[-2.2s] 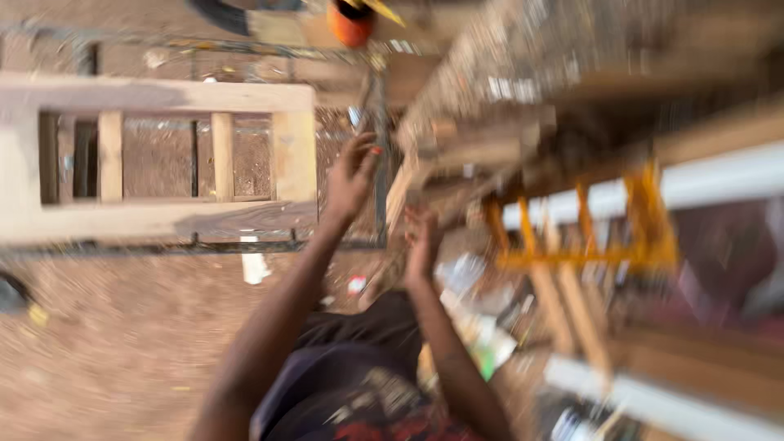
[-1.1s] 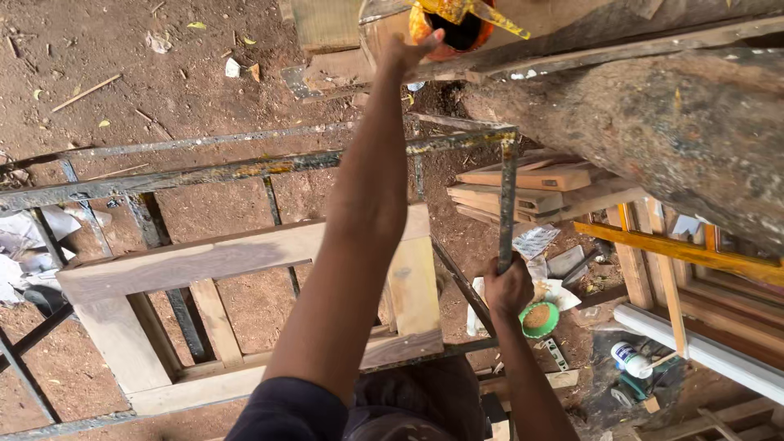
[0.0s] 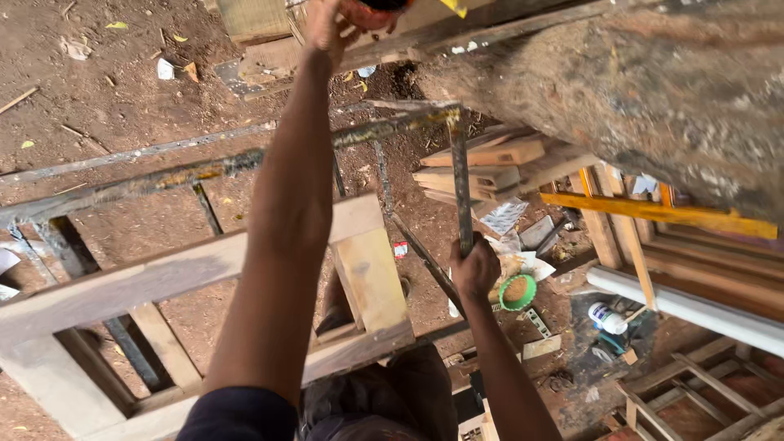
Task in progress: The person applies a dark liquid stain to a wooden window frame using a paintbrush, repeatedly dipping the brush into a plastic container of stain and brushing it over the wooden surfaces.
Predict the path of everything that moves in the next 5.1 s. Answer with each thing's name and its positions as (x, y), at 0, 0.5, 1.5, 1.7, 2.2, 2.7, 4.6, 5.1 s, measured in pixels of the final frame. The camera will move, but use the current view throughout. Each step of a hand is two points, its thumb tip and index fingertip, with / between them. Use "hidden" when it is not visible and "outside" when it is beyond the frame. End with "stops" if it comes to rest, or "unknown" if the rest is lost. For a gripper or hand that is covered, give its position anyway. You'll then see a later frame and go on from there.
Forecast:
orange plastic stain container: (374, 10) (385, 148) outside outside outside outside outside outside
yellow paintbrush: (453, 6) (460, 229) outside outside outside (487, 410) (291, 360) (219, 321)
right hand: (458, 241)/(468, 241) (478, 222)/(495, 213) outside outside outside (546, 402)/(534, 394) (357, 251)/(345, 245) (309, 161)/(297, 164)

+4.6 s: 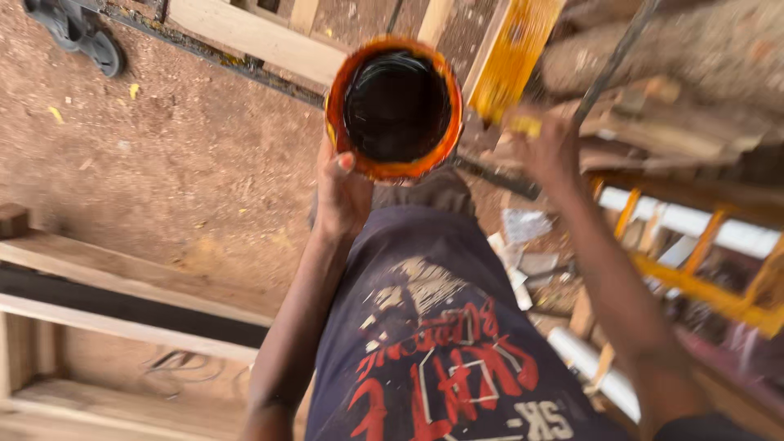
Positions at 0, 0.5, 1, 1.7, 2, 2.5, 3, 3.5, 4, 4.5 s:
orange plastic stain container: (394, 109) (395, 103) (395, 105) (368, 122) (370, 130) (362, 112) (320, 112) (288, 104) (256, 91) (255, 83)
yellow paintbrush: (512, 113) (580, 9) (553, 58) (518, 125) (537, 142) (481, 115) (410, 58) (440, 72) (413, 18) (413, 13)
left hand: (347, 153)/(358, 95) (348, 155)/(358, 97) (345, 153)/(358, 97) (315, 167)/(342, 121) (317, 172)/(338, 116) (303, 156)/(329, 98) (271, 166)/(283, 107) (247, 165)/(250, 99) (224, 164)/(220, 95) (218, 162)/(225, 100)
right hand: (514, 130)/(514, 117) (590, 27)/(590, 17) (565, 28)/(585, 15) (506, 111)/(512, 114) (550, 135)/(553, 139) (486, 115)/(489, 109) (422, 57)/(414, 50) (446, 57)/(445, 54) (422, 12)/(425, 7) (420, 16)/(422, 10)

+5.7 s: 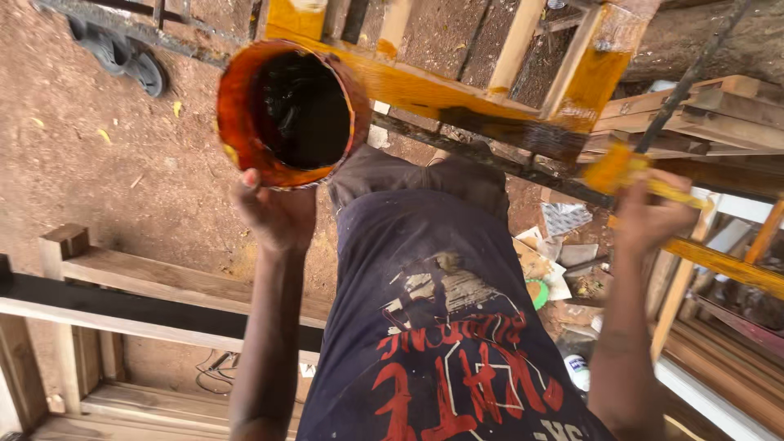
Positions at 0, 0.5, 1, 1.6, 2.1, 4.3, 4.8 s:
orange plastic stain container: (293, 114) (406, 132) (392, 158) (351, 125) (340, 114) (190, 87) (189, 61)
yellow paintbrush: (635, 175) (542, 199) (504, 171) (434, 130) (503, 116) hidden hidden
left hand: (245, 175)/(255, 119) (364, 174)/(345, 108) (344, 196)/(334, 114) (308, 169)/(291, 84) (290, 160)/(287, 80) (144, 151)/(171, 94) (125, 117)/(159, 57)
right hand: (639, 171)/(643, 172) (591, 229)/(603, 209) (529, 169)/(543, 160) (455, 136)/(465, 124) (529, 109)/(539, 104) unknown

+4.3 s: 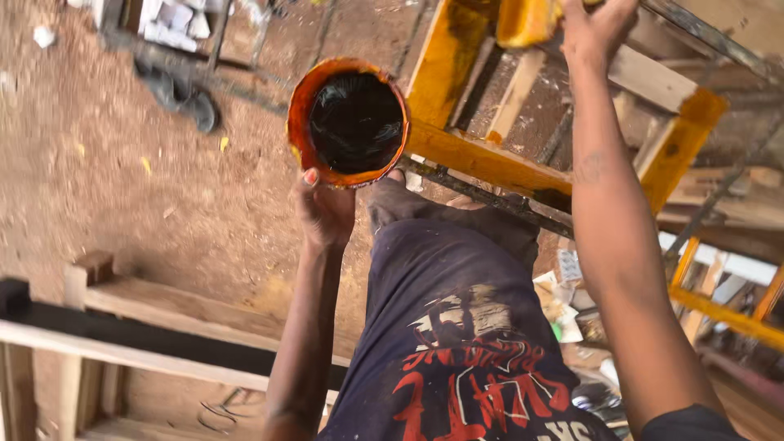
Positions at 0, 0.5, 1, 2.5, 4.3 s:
orange plastic stain container: (349, 123) (355, 102) (347, 103) (419, 118) (312, 88)
left hand: (312, 173)/(325, 127) (310, 145)/(325, 98) (305, 150)/(323, 99) (372, 161)/(389, 119) (256, 145)/(285, 98)

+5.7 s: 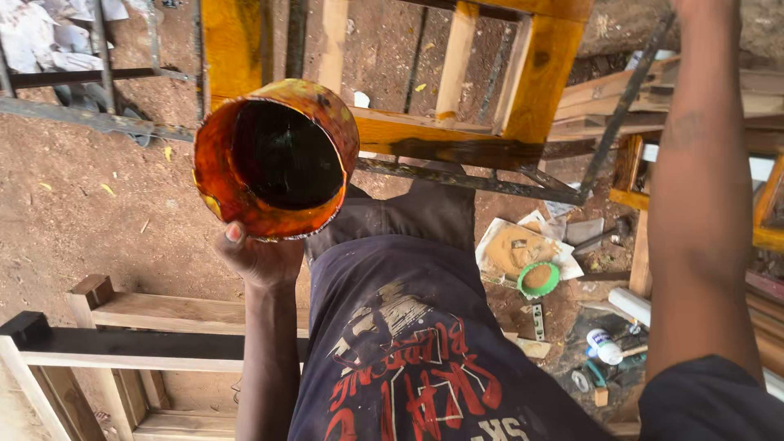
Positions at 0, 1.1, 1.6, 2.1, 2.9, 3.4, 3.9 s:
orange plastic stain container: (277, 159) (394, 235) (306, 203) (211, 149) (146, 174) (154, 176) (158, 159)
yellow paintbrush: hidden (425, 275) (472, 215) (404, 96) (267, 48) (291, 55) (374, 78)
left hand: (237, 227)/(243, 156) (339, 262)/(347, 169) (242, 252)/(273, 157) (159, 214)/(185, 141) (116, 246)/(140, 182) (128, 242)/(150, 185) (122, 226)/(137, 166)
right hand: (656, 53)/(668, 41) (424, 268)/(435, 269) (498, 216)/(515, 212) (402, 91)/(407, 81) (275, 44)/(274, 33) (296, 40)/(297, 30) (370, 82)/(373, 60)

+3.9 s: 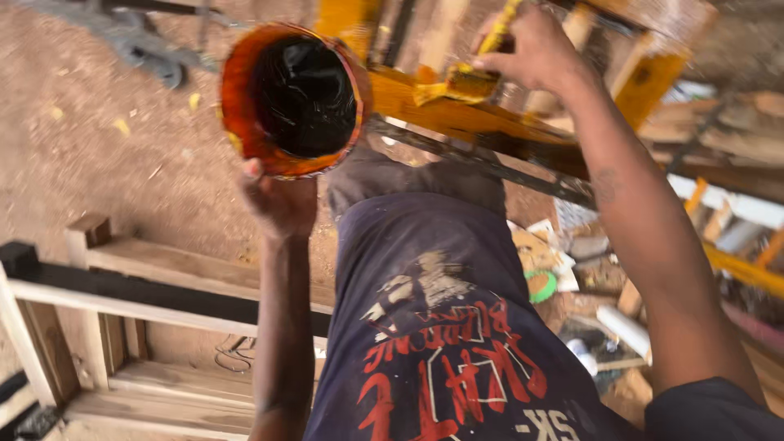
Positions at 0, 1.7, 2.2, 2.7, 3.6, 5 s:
orange plastic stain container: (295, 100) (298, 87) (327, 80) (332, 89) (362, 92) (329, 84)
yellow paintbrush: (484, 61) (637, 82) (655, 51) (626, 90) (583, 34) (557, 131)
left hand: (252, 164)/(265, 104) (268, 153)/(282, 95) (282, 144)/(295, 87) (289, 147)/(306, 95) (310, 152)/(324, 83) (282, 150)/(298, 93)
right hand: (481, 64)/(486, 43) (670, 61)/(692, 56) (680, 31)/(678, 49) (651, 69)/(658, 71) (612, 34)/(616, 25) (560, 134)/(562, 121)

